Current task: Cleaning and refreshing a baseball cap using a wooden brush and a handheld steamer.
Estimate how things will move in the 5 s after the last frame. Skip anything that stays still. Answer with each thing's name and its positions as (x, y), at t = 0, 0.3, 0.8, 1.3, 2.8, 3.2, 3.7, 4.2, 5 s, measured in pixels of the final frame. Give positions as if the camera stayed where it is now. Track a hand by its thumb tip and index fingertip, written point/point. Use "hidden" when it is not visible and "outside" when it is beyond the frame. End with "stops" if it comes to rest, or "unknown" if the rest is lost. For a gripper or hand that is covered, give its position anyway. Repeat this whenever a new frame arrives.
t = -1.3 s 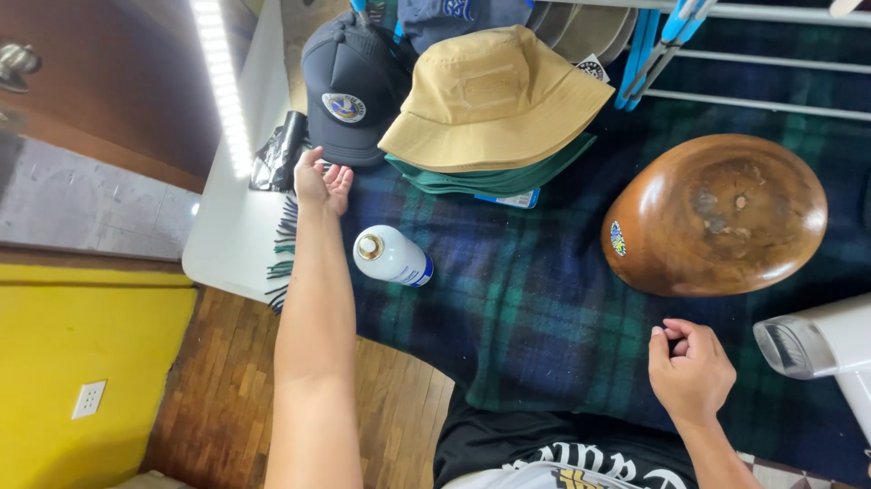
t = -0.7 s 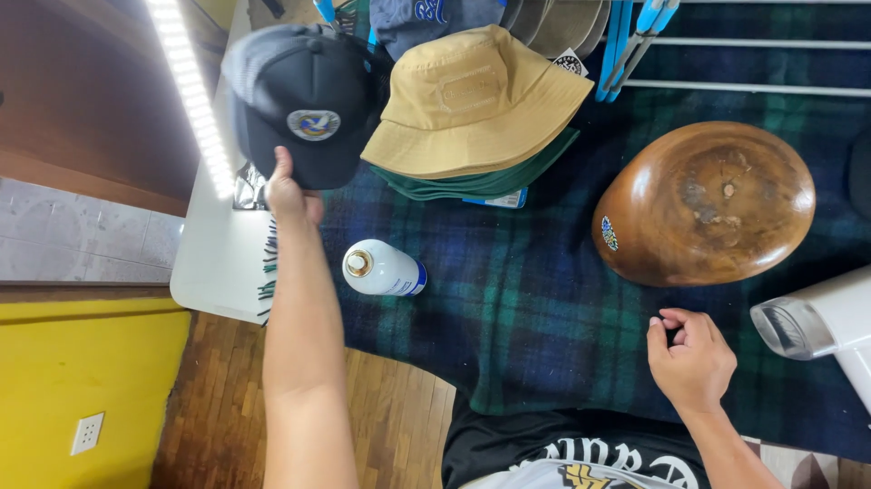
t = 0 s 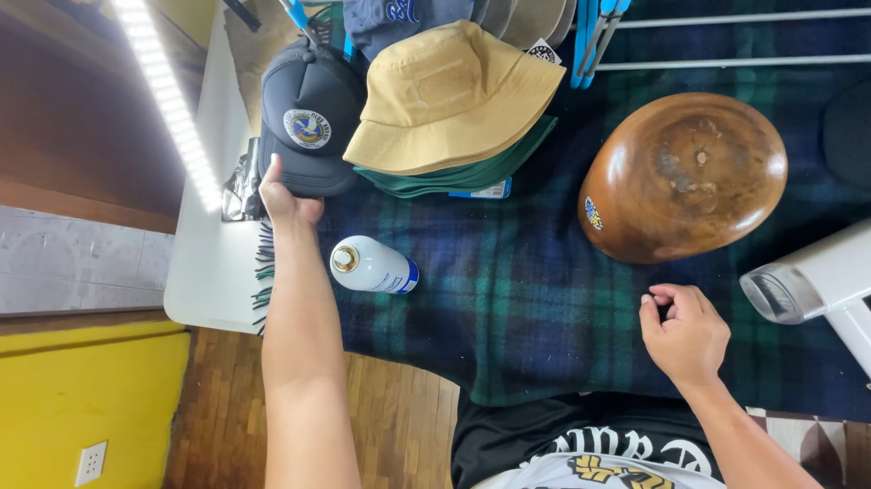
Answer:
black mesh cap with pale round patch: (310, 115) (284, 126) (214, 144) (503, 250) (576, 319) (684, 394) (677, 345) (657, 338) (691, 324)
dark cap with yellow bird patch: hidden hidden hidden (509, 166) (493, 239) stops
left hand: (276, 153)/(294, 141) (260, 173)/(262, 163) (164, 226)/(80, 197) (473, 296)/(456, 271) (564, 386)/(557, 355) (650, 453)/(643, 435) (735, 467)/(750, 453) (686, 384)/(726, 357) (744, 420)/(724, 408)
right hand: (652, 298)/(654, 294) (653, 296)/(657, 291) (655, 297)/(659, 293) (655, 296)/(657, 293) (650, 401)/(660, 352) (726, 376)/(742, 334) (703, 426)/(752, 385) (706, 382)/(757, 337) (758, 359)/(734, 379)

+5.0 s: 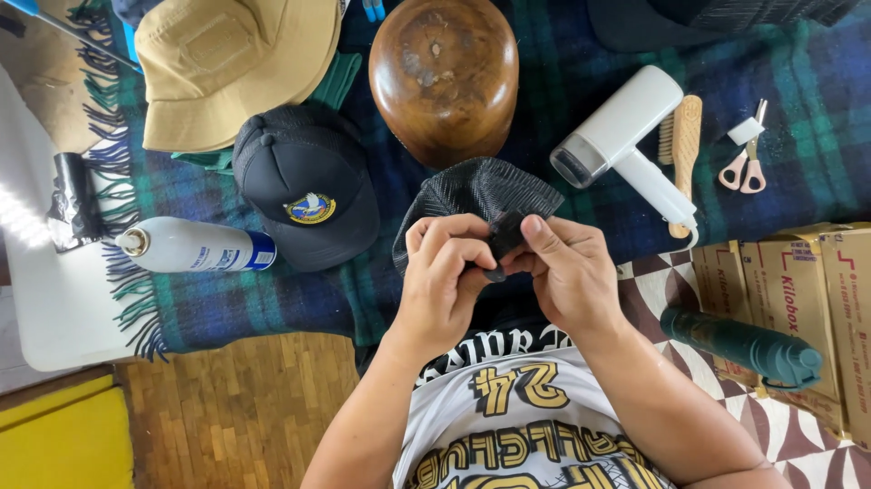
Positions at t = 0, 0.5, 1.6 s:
left hand: (494, 270)/(485, 266) (494, 246)/(490, 238) (502, 241)/(490, 242)
right hand: (530, 220)/(518, 244) (544, 210)/(521, 229) (512, 256)/(514, 231)

